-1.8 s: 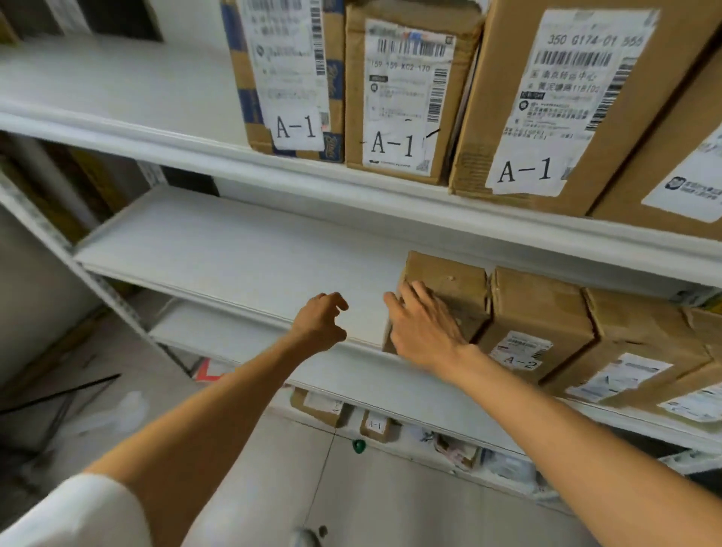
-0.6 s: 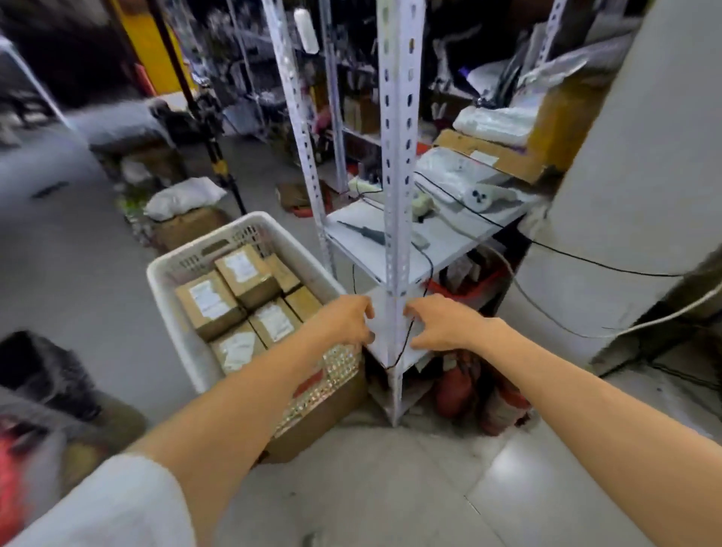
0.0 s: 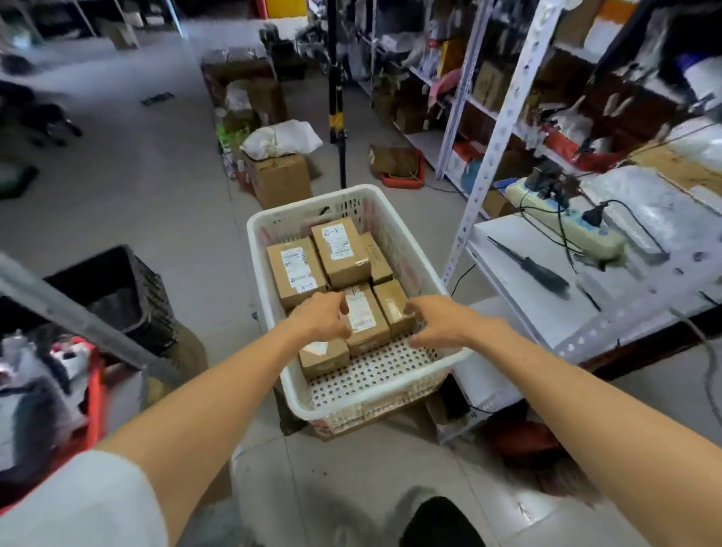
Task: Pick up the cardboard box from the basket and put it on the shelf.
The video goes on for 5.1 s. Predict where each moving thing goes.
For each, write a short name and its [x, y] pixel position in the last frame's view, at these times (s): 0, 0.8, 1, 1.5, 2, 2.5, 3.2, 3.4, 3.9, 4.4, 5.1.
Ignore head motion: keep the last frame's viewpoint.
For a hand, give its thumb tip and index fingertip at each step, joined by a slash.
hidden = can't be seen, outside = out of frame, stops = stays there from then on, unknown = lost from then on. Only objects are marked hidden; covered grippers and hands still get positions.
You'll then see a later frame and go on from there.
cardboard box with A-2 shipping label: [341, 252] [341, 252] [340, 248] [354, 277] [364, 287] [355, 228] [406, 266] [443, 332] [697, 476] outside hidden
left hand: [352, 333]/[346, 310] [331, 268]/[325, 260] [341, 271]/[327, 261] [350, 281]/[332, 285] [358, 295]/[330, 269] [340, 241]/[310, 191] [393, 322]/[345, 203] [431, 407]/[386, 275] outside/[691, 390] outside unknown
right hand: [409, 338]/[404, 306] [356, 258]/[359, 248] [354, 266]/[358, 250] [365, 266]/[376, 270] [366, 293]/[380, 258] [356, 243]/[380, 189] [407, 315]/[482, 220] [453, 407]/[549, 305] outside unknown

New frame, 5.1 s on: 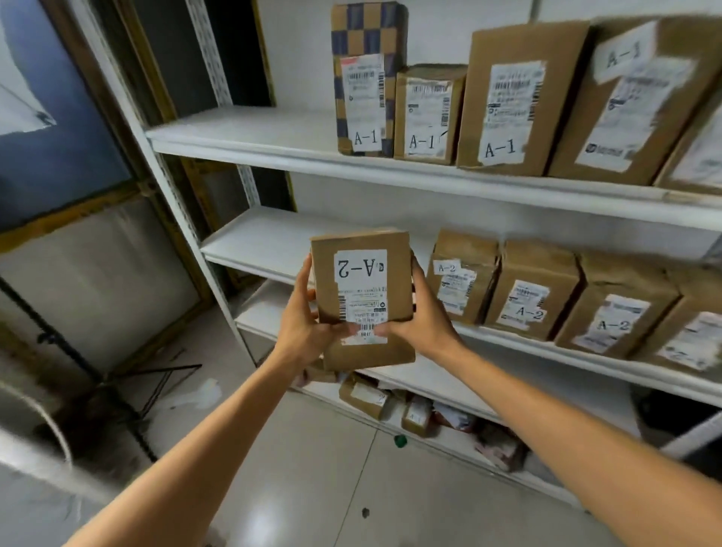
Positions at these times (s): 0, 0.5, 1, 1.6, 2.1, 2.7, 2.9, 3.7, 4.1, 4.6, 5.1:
cardboard box with A-2 shipping label: [363, 299] [380, 287] [378, 262] [397, 257] [393, 268] [393, 268] hidden hidden hidden hidden hidden
left hand: [354, 330]/[315, 256] [367, 284]/[347, 245] [360, 272]/[354, 239] [377, 266]/[375, 239] [325, 259]/[329, 244] [172, 423]/[156, 404] outside unknown
right hand: [373, 331]/[408, 254] [384, 306]/[407, 264] [381, 254]/[409, 218] [379, 265]/[405, 233] [346, 247]/[347, 232] [214, 375]/[197, 351] [150, 511]/[112, 487] unknown

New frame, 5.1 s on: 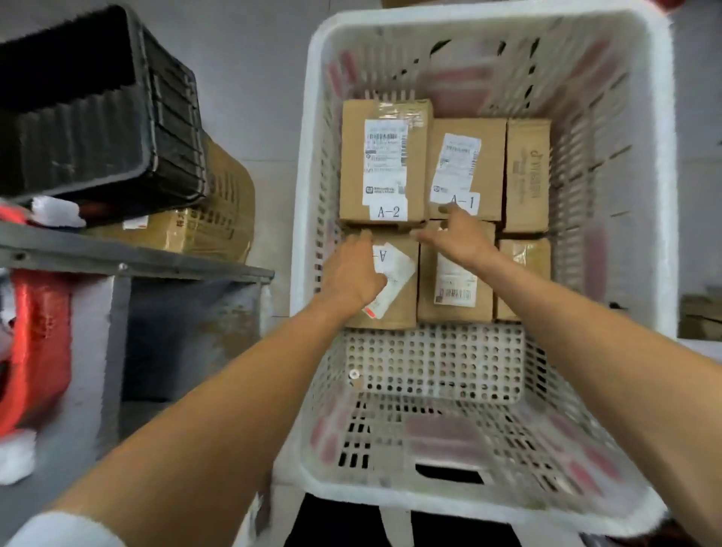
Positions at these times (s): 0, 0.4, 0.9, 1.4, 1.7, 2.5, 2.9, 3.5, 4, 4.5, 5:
taped cardboard box with A-2 label: [385, 160] [387, 159] [430, 210] [445, 258] [464, 261] outside hidden hidden hidden hidden hidden
left hand: [381, 274]/[371, 242] [383, 269]/[352, 242] [426, 261]/[369, 223] [445, 299]/[398, 231] [458, 306]/[414, 222] unknown
right hand: [412, 232]/[439, 210] [390, 201]/[423, 201] [439, 267]/[464, 259] [438, 304]/[473, 258] [469, 323]/[525, 244] unknown

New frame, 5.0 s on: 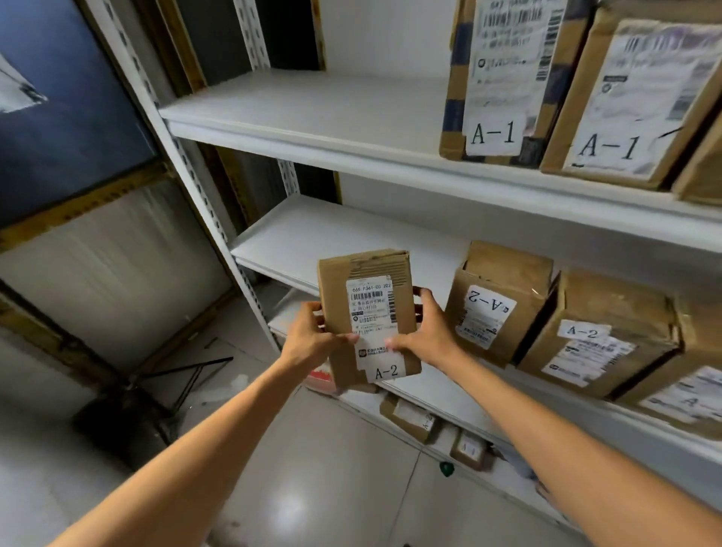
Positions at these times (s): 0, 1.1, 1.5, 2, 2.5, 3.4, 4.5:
taped cardboard box with A-2 label: [369, 318] [409, 269] [405, 263] [405, 269] [405, 269] hidden hidden
left hand: [358, 338]/[331, 310] [392, 285]/[383, 256] [370, 280]/[369, 243] [274, 283]/[270, 254] outside/[100, 536] unknown
right hand: [383, 344]/[407, 294] [426, 288]/[433, 260] [399, 253]/[394, 237] [308, 267]/[305, 252] [197, 487]/[165, 458] unknown

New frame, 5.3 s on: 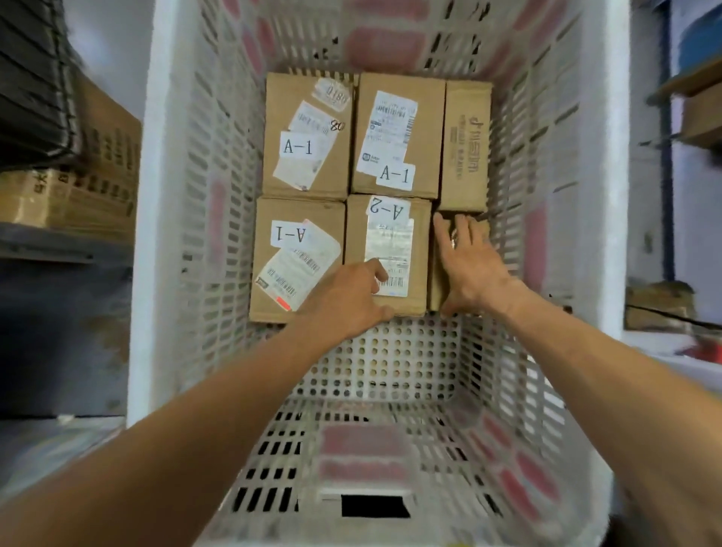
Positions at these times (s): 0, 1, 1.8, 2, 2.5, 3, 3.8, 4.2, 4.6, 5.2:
small yellow-taped cardboard box with A-2 label: [455, 265] [372, 249] [372, 253] [384, 260] [538, 16] hidden hidden hidden hidden hidden
left hand: [391, 310]/[388, 277] [327, 259]/[317, 245] [350, 282]/[336, 253] [339, 266]/[329, 241] unknown
right hand: [440, 316]/[442, 211] [384, 324]/[420, 198] [362, 275]/[409, 210] [383, 286]/[416, 226] unknown

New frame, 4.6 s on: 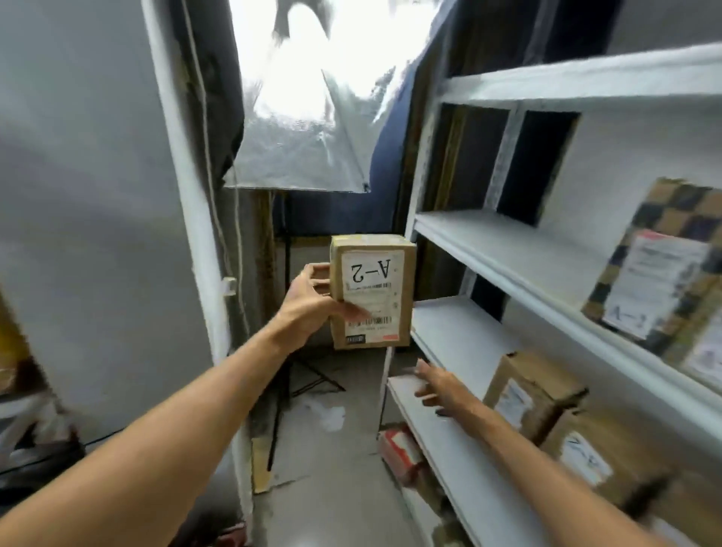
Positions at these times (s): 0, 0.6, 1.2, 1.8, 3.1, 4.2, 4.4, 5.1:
small yellow-taped cardboard box with A-2 label: [372, 291] [499, 240] [523, 242] [455, 321] [477, 351] hidden hidden hidden
left hand: [366, 321]/[343, 273] [484, 255]/[477, 198] [508, 254]/[514, 208] [438, 326]/[455, 296] [430, 363]/[443, 353] [117, 466]/[123, 436] outside unknown
right hand: [417, 360]/[411, 375] [512, 373]/[511, 388] [523, 354]/[525, 372] [465, 378]/[480, 390] [463, 377]/[477, 388] [167, 454]/[188, 414] outside unknown

